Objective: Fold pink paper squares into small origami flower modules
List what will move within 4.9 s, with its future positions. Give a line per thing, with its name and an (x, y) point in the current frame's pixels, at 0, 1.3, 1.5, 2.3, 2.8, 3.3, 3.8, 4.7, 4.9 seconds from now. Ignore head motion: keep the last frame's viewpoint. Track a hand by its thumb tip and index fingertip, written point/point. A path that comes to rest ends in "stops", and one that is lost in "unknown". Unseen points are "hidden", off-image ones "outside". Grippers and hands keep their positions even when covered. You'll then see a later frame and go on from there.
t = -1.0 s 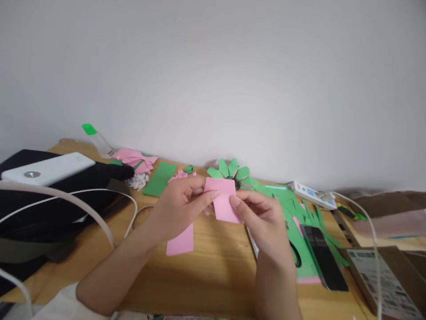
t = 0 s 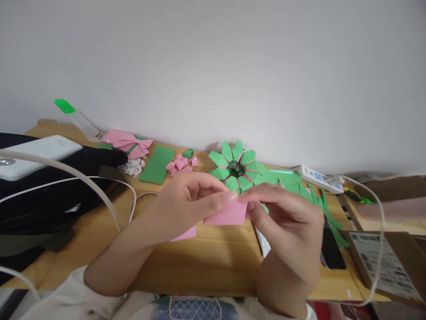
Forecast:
pink paper folded into a small module: (228, 212) (231, 206) (231, 206) (233, 209) (236, 203) (242, 193) (241, 210) (229, 196) (228, 191)
right hand: (249, 201)/(240, 201) (240, 189)/(240, 199) (240, 189)/(240, 198) (241, 195)/(242, 202) (243, 192)/(244, 194) (275, 204)/(266, 172) (246, 236)/(245, 224) (235, 207)/(236, 188) (237, 204)/(239, 210)

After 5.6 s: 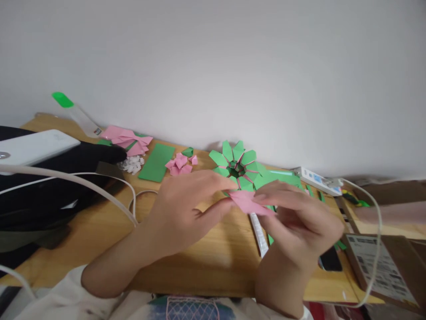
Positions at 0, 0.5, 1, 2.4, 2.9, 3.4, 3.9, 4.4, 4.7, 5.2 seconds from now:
pink paper folded into a small module: (249, 204) (249, 211) (246, 212) (237, 206) (240, 202) (237, 203) (236, 204) (236, 197) (238, 200) (240, 203)
left hand: (231, 195)/(239, 195) (234, 200)/(243, 200) (240, 204)/(249, 204) (239, 202)/(237, 217) (243, 201)/(243, 212) (244, 200)/(238, 217) (243, 200)/(237, 219) (238, 196)/(246, 184) (241, 199)/(245, 199) (241, 202)/(244, 200)
right hand: (255, 203)/(254, 200) (256, 205)/(248, 205) (241, 220)/(243, 214) (243, 206)/(245, 210) (261, 189)/(254, 211) (247, 197)/(248, 207) (245, 199)/(248, 207) (246, 196)/(245, 201) (247, 200)/(247, 208) (248, 203)/(249, 212)

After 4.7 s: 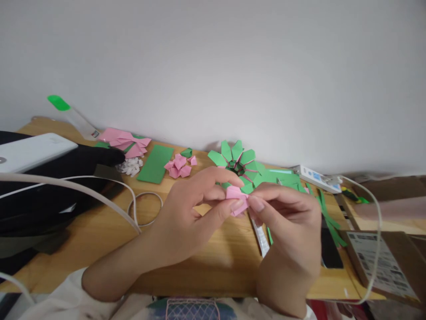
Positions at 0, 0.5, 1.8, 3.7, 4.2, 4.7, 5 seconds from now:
pink paper folded into a small module: (237, 200) (239, 203) (239, 203) hidden (250, 225) (244, 199) (245, 201)
left hand: (239, 199)/(244, 198) (240, 202)/(243, 200) (237, 192)/(242, 200) (252, 237)/(270, 251) (252, 222)/(260, 229) (239, 199)/(246, 211) (250, 206)/(241, 220)
right hand: (246, 199)/(246, 208) (247, 203)/(248, 212) (249, 204)/(248, 211) (258, 236)/(251, 246) (257, 227)/(265, 224) (245, 204)/(245, 201) (250, 203)/(253, 210)

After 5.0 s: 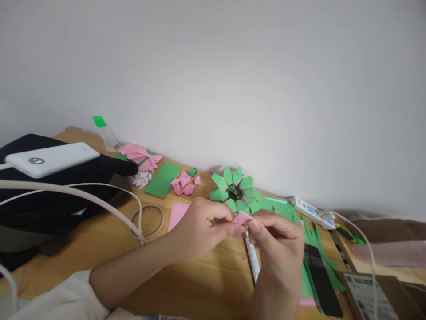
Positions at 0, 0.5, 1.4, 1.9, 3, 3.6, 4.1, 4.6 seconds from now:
pink paper folded into a small module: (243, 220) (196, 181) (189, 177) hidden hidden hidden hidden hidden
pink rectangular paper sheet: (178, 217) (178, 217) (178, 217) (178, 217) (179, 229) (211, 259) (218, 259) (225, 216)
left hand: (246, 225)/(238, 238) (189, 244)/(185, 258) (173, 237)/(176, 243) (174, 227)/(176, 233) (170, 240)/(173, 218) (183, 245)/(186, 213) (193, 238)/(197, 223) unknown
right hand: (247, 221)/(249, 227) (201, 179)/(197, 184) (201, 189)/(197, 190) unknown

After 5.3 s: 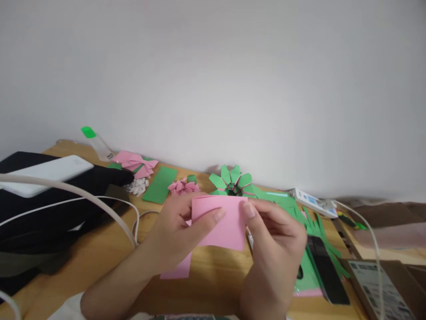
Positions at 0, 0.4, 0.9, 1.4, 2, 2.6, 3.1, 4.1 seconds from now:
pink rectangular paper sheet: (220, 222) (215, 219) (214, 218) (218, 219) (227, 246) (231, 249) (231, 250) (217, 245)
left hand: (221, 210)/(218, 227) (220, 204)/(209, 225) (222, 204)/(211, 222) (222, 208)/(217, 215) (234, 236)/(227, 241) (239, 240)/(231, 246) (235, 236)/(234, 239) (214, 227)/(213, 227)
right hand: (240, 209)/(241, 204) (235, 208)/(237, 205) (234, 209)/(235, 209) (238, 209)/(235, 215) (248, 237)/(243, 249) (252, 241)/(248, 254) (250, 243)/(248, 252) (235, 240)/(230, 247)

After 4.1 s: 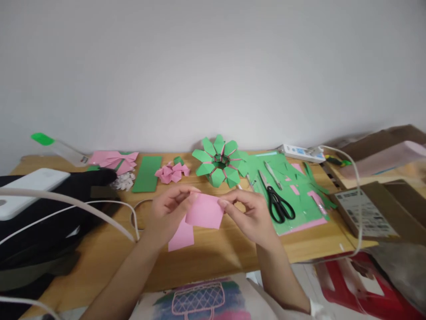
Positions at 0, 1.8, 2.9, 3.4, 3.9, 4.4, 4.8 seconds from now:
pink rectangular paper sheet: (205, 211) (183, 203) (203, 221) (212, 220) (220, 220) (229, 218) (219, 216)
left hand: (199, 196)/(198, 197) (168, 193)/(172, 194) (200, 202)/(206, 209) (210, 203)/(213, 211) (211, 205)/(212, 213) (204, 199)/(206, 204) (213, 199)/(215, 206)
right hand: (220, 202)/(217, 209) (198, 204)/(198, 202) (210, 203)/(209, 208) (220, 202)/(220, 207) (230, 204)/(231, 210) (237, 202)/(238, 207) (225, 203)/(225, 208)

